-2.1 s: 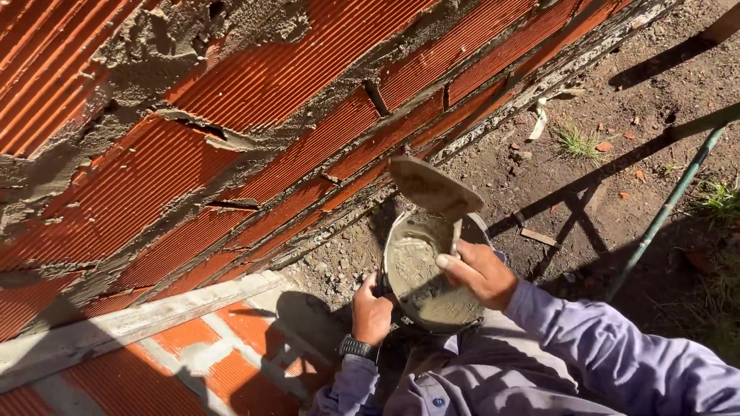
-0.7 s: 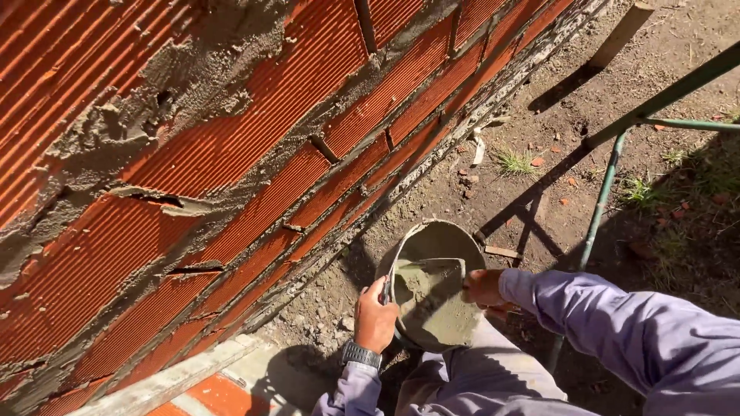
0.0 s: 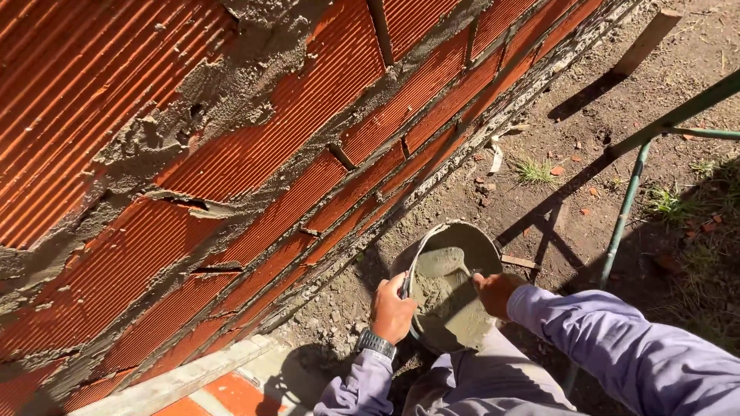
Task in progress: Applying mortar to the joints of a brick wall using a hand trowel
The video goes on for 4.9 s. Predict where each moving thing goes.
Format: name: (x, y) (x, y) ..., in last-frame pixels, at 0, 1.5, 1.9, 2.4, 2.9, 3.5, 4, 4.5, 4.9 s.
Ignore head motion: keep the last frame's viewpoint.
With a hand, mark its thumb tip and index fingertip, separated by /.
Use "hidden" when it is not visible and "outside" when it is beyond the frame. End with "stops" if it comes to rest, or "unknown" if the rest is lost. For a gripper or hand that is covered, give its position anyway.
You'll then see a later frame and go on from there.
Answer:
steel trowel with wooden handle: (445, 263) (445, 326) (467, 241) (519, 127) (450, 117) (434, 153) (465, 278) (449, 311) (444, 327)
mortar bucket: (451, 287) (431, 290) (426, 291) (417, 295) (424, 290) (429, 291) (435, 282) (438, 277) (430, 299)
left hand: (408, 301)/(411, 279) (390, 315)/(391, 291) (380, 317)/(384, 303) (378, 328)/(376, 303) (377, 324)/(372, 299) (385, 323)/(379, 297) (399, 311)/(393, 282) (407, 310)/(400, 280) (388, 331)/(386, 310)
right hand: (490, 303)/(483, 290) (467, 334)/(488, 340) (493, 300)/(498, 315) (427, 167)/(429, 180) (434, 176)/(442, 200) (438, 184)/(446, 202) (503, 307)/(519, 306) (481, 329)/(502, 326) (478, 339)/(498, 341)

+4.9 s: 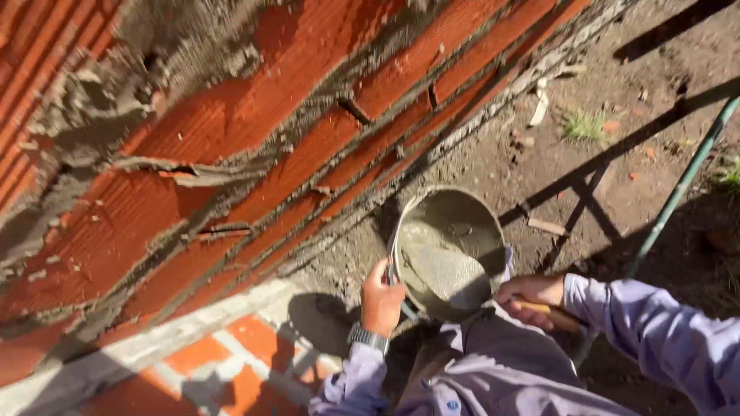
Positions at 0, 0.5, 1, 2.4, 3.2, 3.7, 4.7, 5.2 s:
steel trowel with wooden handle: (460, 280) outside outside (320, 115) (168, 147) (128, 331) (122, 154) outside
mortar bucket: (449, 252) (454, 238) (444, 248) (444, 252) (418, 286) (393, 294) (411, 302) (429, 306)
left hand: (400, 281)/(400, 258) (402, 258)/(399, 233) (397, 272)/(390, 246) (406, 271)/(397, 245) (396, 290)/(384, 269) (389, 324)/(373, 314) (401, 333)/(386, 323) (425, 340)/(422, 342)
right hand: (496, 296)/(517, 302) (703, 115)/(644, 143) (496, 72)/(478, 112) (368, 147)/(380, 163) (226, 195)/(244, 207) (187, 337)/(219, 336) (199, 198)/(247, 215) outside/(474, 8)

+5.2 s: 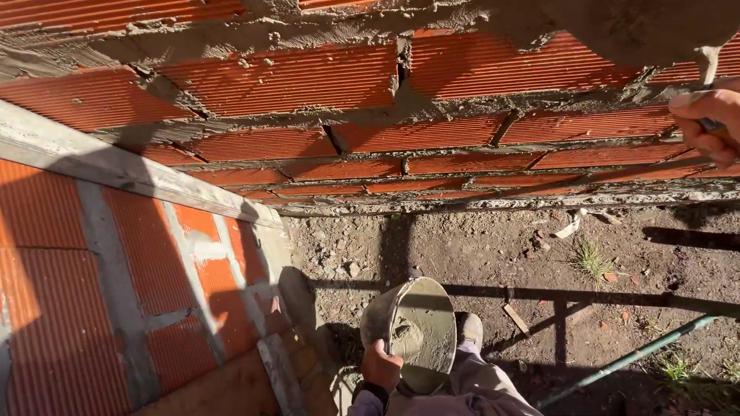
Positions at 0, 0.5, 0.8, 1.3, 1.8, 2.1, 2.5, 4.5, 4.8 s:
steel trowel with wooden handle: (659, 29) (665, 207) (668, 273) (486, 277) (486, 239) (438, 166) (402, 214) hidden (476, 287)
mortar bucket: (413, 333) (444, 321) (452, 308) (458, 320) (440, 337) (420, 356) (398, 356) (418, 339) (434, 332)
left hand: (393, 358)/(389, 358) (420, 351)/(414, 348) (440, 336)/(429, 328) (439, 356)/(433, 344) (426, 376)/(415, 380) (404, 401)/(399, 402) (389, 412)/(379, 412) (399, 384)/(391, 386) (409, 376)/(400, 378)

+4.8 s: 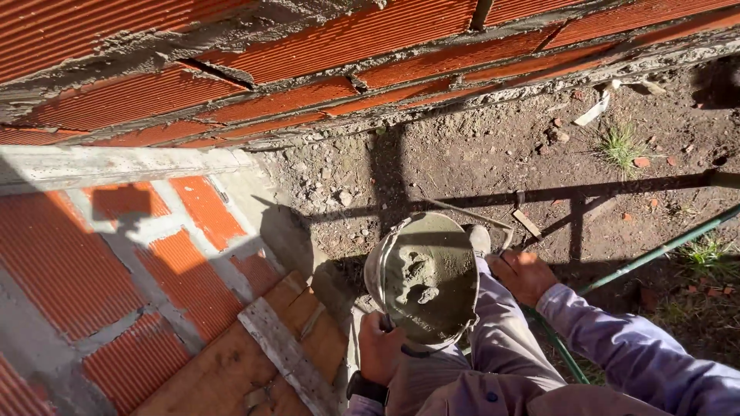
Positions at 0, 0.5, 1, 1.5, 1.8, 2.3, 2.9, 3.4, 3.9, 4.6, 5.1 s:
steel trowel with wooden handle: (472, 216) (453, 83) (526, 218) (553, 180) (498, 95) (436, 201) (485, 257) (463, 264) (487, 272) (565, 275) (606, 308)
mortar bucket: (423, 278) (414, 272) (405, 233) (417, 259) (402, 267) (415, 255) (488, 255) (499, 256) (523, 264) (632, 279) (623, 248)
left hand: (398, 331)/(388, 334) (383, 319)/(374, 315) (375, 276)/(363, 274) (376, 289)/(361, 287) (364, 310)/(353, 307) (373, 253)/(365, 258) (441, 285)/(433, 284) (454, 277)/(448, 264) (475, 298)/(467, 282) (554, 306)/(545, 302) (551, 266)/(544, 261)
right hand: (498, 258)/(507, 265) (480, 106)/(498, 127) (518, 271)/(528, 286) (554, 211)/(554, 230) (488, 118)/(474, 117) (464, 248)/(454, 244) (506, 286)/(510, 278) (471, 298)/(472, 304) (506, 315)/(510, 326) (579, 322)/(589, 331) (641, 335)/(667, 362)

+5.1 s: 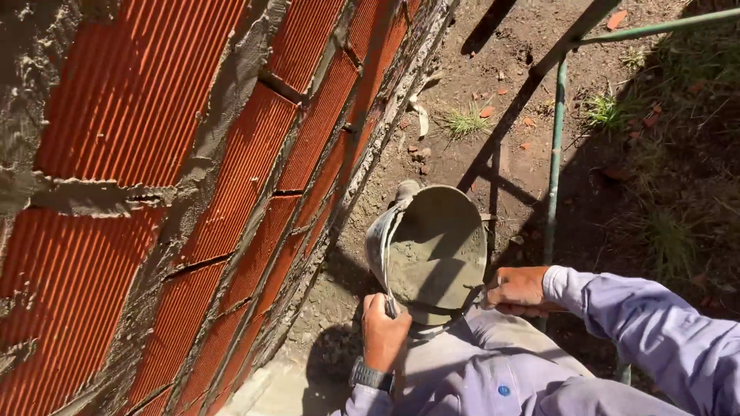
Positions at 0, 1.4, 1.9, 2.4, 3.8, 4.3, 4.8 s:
steel trowel with wooden handle: (445, 310) outside outside outside outside outside outside
mortar bucket: (430, 254) (397, 196) (391, 195) (387, 205) hidden (392, 177) (398, 163)
left hand: (400, 311)/(390, 314) (355, 248)/(349, 242) (350, 243)/(340, 241) (354, 248)/(346, 245) unknown
right hand: (484, 302)/(511, 308) outside outside outside outside outside outside

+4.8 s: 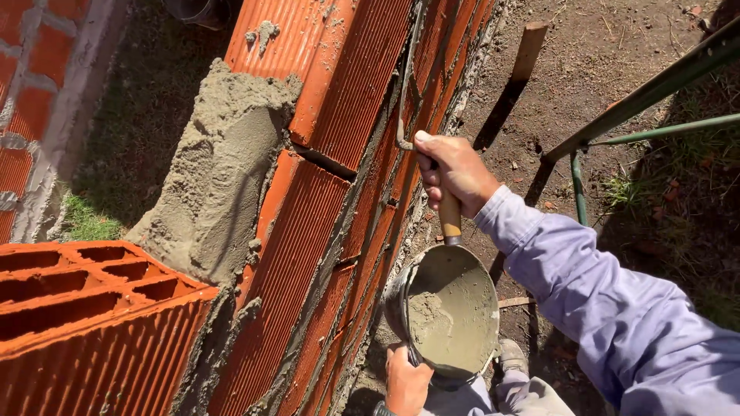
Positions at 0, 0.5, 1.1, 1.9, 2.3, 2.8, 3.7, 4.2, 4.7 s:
steel trowel with wooden handle: (407, 110) (345, 259) (507, 365) (488, 378) (495, 315) (419, 195) (423, 143) (399, 122) (340, 300)
mortar bucket: (446, 312) (461, 305) (466, 335) (463, 330) (451, 345) (458, 332) (451, 321) (440, 326) (457, 314)
left hand: (428, 358)/(423, 353) (437, 377)/(428, 382) (449, 396)/(442, 398) (446, 402)/(438, 400) (445, 397)/(436, 395) (444, 388)/(436, 377) (431, 378)/(422, 372) (424, 387)/(415, 386) (440, 401)/(439, 401)
right hand: (417, 137)/(428, 167) (357, 303)/(373, 331) (550, 352)/(569, 352) (520, 372)/(549, 392) (528, 353)/(531, 380) (443, 232)/(449, 256) (441, 179)/(447, 200) (410, 142)/(418, 159) (365, 348)/(378, 366)

